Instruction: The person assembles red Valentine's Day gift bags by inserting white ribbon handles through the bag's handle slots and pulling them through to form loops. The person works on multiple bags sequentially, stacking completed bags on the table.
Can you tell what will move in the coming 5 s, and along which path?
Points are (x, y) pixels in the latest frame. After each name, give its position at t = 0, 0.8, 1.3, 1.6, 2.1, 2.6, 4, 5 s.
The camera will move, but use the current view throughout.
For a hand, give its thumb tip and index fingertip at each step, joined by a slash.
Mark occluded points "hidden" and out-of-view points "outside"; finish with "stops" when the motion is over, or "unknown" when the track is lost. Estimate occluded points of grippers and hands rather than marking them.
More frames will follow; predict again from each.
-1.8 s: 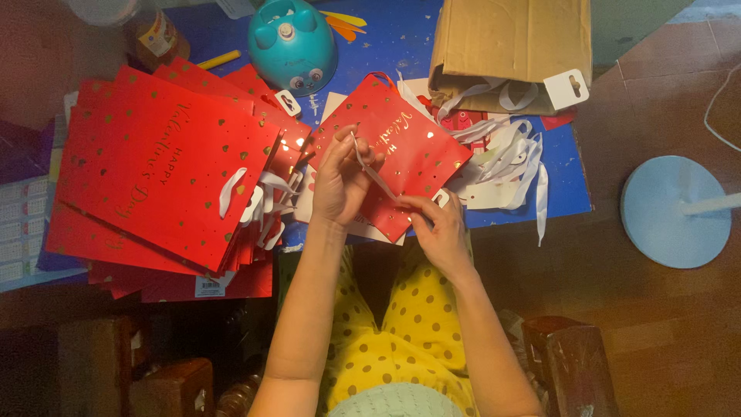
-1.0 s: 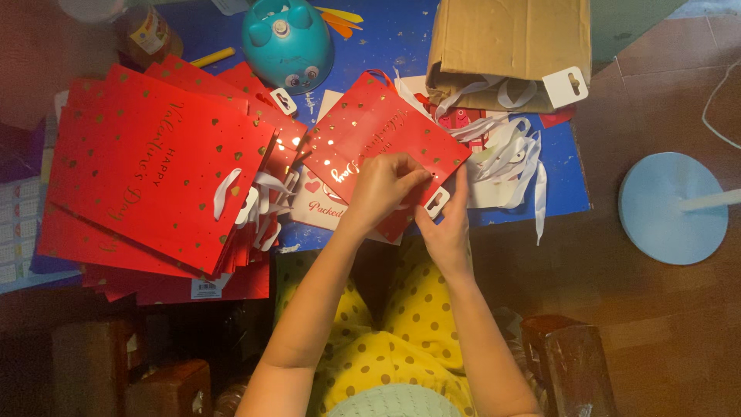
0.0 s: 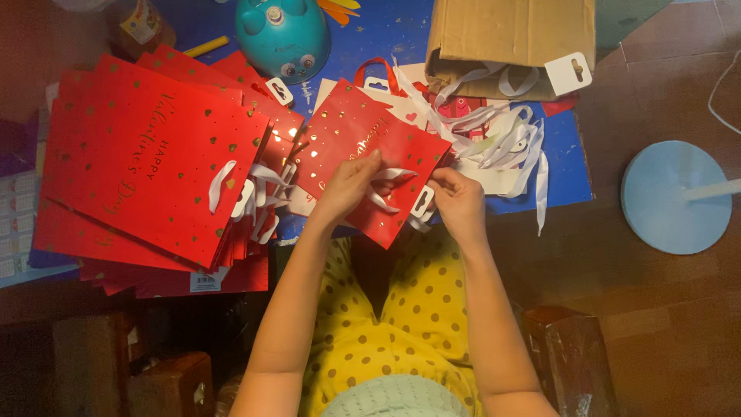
red Valentine's Day gift bag: (370, 158) (373, 154) (374, 156) (376, 154) (374, 137) (370, 145) (452, 121) (152, 161)
white ribbon: (382, 185) (390, 181) (420, 187) (421, 187) (405, 164) (382, 169) (550, 112) (225, 153)
left hand: (379, 151)/(398, 167) (371, 156)/(390, 148) (394, 169)/(402, 157) (415, 224)/(406, 176) (387, 195)/(388, 176) (362, 196)/(363, 183) (391, 204)/(385, 180) (369, 205)/(362, 178)
right hand: (427, 180)/(423, 176) (433, 179)/(438, 175) (499, 168)/(494, 164) (499, 173)/(496, 166) (413, 225)/(400, 214) (399, 203)/(401, 210) (514, 194)/(539, 160) (367, 191)/(359, 174)

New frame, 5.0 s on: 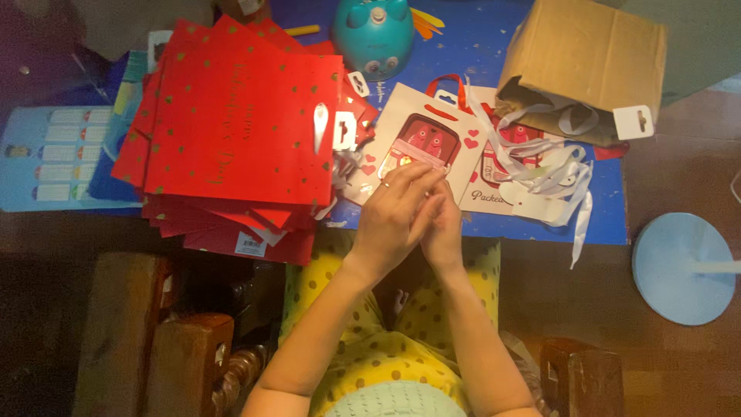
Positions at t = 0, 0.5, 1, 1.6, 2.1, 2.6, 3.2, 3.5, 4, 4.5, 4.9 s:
white Packed with Love gift bag: (421, 148) (457, 167) (446, 193) (446, 223) (442, 231) (451, 211) (459, 229) (485, 243) (498, 215) (606, 103) (458, 84)
left hand: (432, 201)/(431, 175) (429, 129)/(435, 110) (421, 135)/(430, 123) (426, 188)/(417, 154) (404, 198)/(413, 194) (416, 215)/(419, 210) (416, 244)/(413, 247) (427, 264)/(422, 276) (425, 261)/(428, 267) (463, 250)/(471, 248) (414, 223)/(425, 219)
right hand: (422, 191)/(415, 175) (419, 242)/(427, 216) (454, 224)/(454, 206) (451, 185)/(461, 166) (470, 198)/(467, 193) (484, 221)/(478, 177) (494, 264)/(487, 234) (543, 271)/(532, 221) (528, 255)/(568, 205) (628, 209)/(621, 197) (495, 183)/(497, 154)

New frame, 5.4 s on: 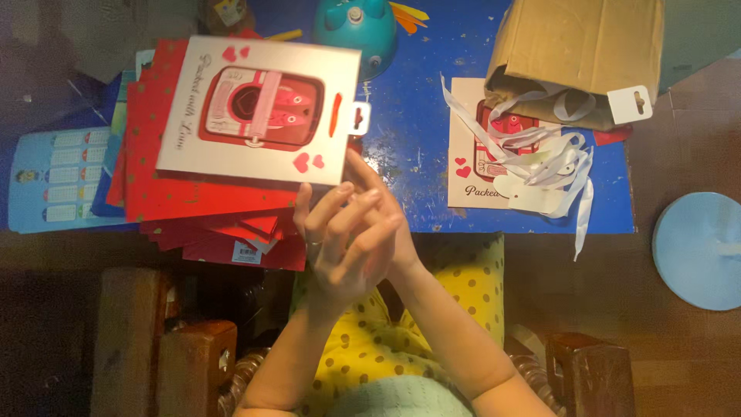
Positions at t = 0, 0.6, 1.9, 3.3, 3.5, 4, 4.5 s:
white Packed with Love gift bag: (500, 145) (501, 143) (447, 146) (425, 192) (409, 197) (410, 189) (408, 186)
red ribbon handle: hidden hidden (458, 88) (517, 177) (493, 183) (495, 168) (492, 166)
left hand: (390, 225)/(394, 221) (438, 209)/(441, 197) (406, 182)/(413, 143) (407, 253)/(431, 223) (451, 248)/(440, 198) (458, 190)/(459, 176) (461, 178)/(463, 173)
right hand: (368, 197)/(366, 164) (445, 209)/(464, 175) (464, 227)/(455, 211) (498, 202)/(490, 172) (472, 215)/(475, 186) (467, 202)/(499, 175) (467, 200)/(488, 174)

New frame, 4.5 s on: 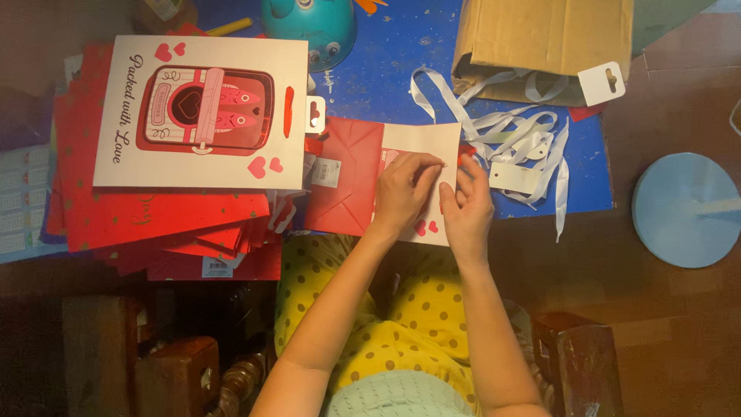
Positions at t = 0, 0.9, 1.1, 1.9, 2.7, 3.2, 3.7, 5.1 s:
red ribbon handle: (467, 152) (460, 153) (460, 151) (470, 160) (447, 165) (447, 165) (440, 168) (437, 164)
left hand: (436, 167)/(438, 162) (429, 167)/(436, 159) (428, 167)/(434, 159) (426, 168)/(426, 156) (443, 208)/(436, 191) (448, 219)/(435, 204) (436, 204)/(430, 203) (429, 205)/(428, 202)
right hand: (444, 188)/(463, 160) (452, 173)/(449, 158) (445, 167)/(444, 150) (473, 162)/(483, 147) (457, 174)/(458, 162) (457, 172)/(462, 154) (453, 183)/(453, 163) (447, 201)/(442, 188)

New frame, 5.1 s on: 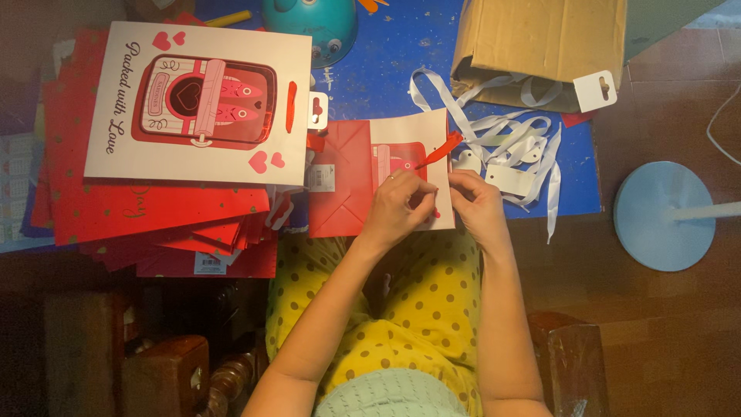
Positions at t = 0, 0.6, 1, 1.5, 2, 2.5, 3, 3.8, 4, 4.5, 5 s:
white Packed with Love gift bag: (381, 175) (382, 177) (379, 176) (378, 183) (371, 182) (369, 182) (365, 179) stops
white ribbon: hidden hidden hidden hidden hidden hidden hidden hidden (473, 150) (460, 169) (416, 191)
red ribbon handle: (441, 152) (446, 154) (456, 160) (455, 183) (452, 176) stops
left hand: (430, 194)/(429, 191) (434, 188)/(427, 180) (455, 205)/(437, 158) (422, 197)/(420, 170) (403, 203)/(404, 179) (405, 204)/(401, 187) (405, 195)/(395, 201) (398, 184)/(392, 179) (399, 182)/(394, 179) (402, 188)/(405, 179) (398, 186)/(396, 176)
right hand: (447, 192)/(441, 179) (460, 183)/(457, 180) (469, 179)/(463, 178) (449, 176)/(452, 162) (431, 174)/(455, 136) (430, 192)/(432, 172) (428, 189)/(428, 155) (459, 148)/(460, 142) (461, 146)/(463, 142) (442, 157)/(444, 156) (417, 192)/(420, 189)

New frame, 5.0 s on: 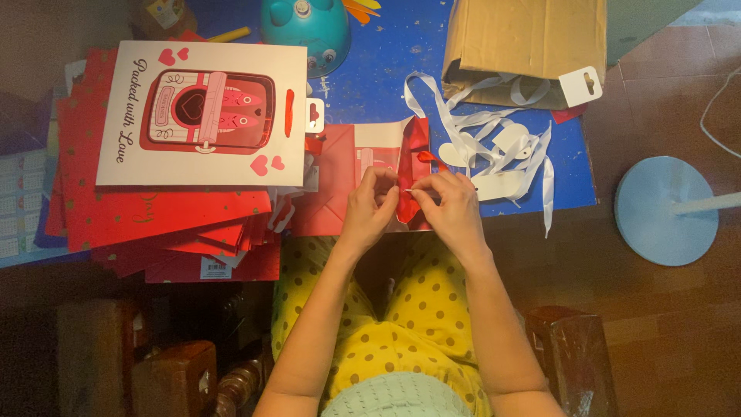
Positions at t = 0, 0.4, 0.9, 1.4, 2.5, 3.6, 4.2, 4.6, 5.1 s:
white ribbon: (413, 191) (412, 190) (410, 189) (378, 177) (399, 200) (404, 195) (403, 179) (448, 149) (446, 154)
left hand: (396, 187)/(393, 177) (401, 192)/(408, 180) (401, 189)/(402, 187) (328, 165)/(329, 160) (396, 146)/(401, 142) (415, 150)/(408, 140) (399, 143)/(405, 130) (421, 167)/(414, 146) (416, 170)/(407, 144)
right hand: (414, 191)/(418, 189) (418, 195)/(421, 191) (416, 189)/(426, 164) (424, 184)/(435, 155) (436, 178)/(437, 153) (426, 161)/(423, 143) (448, 142)/(445, 141) (481, 143)/(475, 138) (493, 139)/(484, 133)

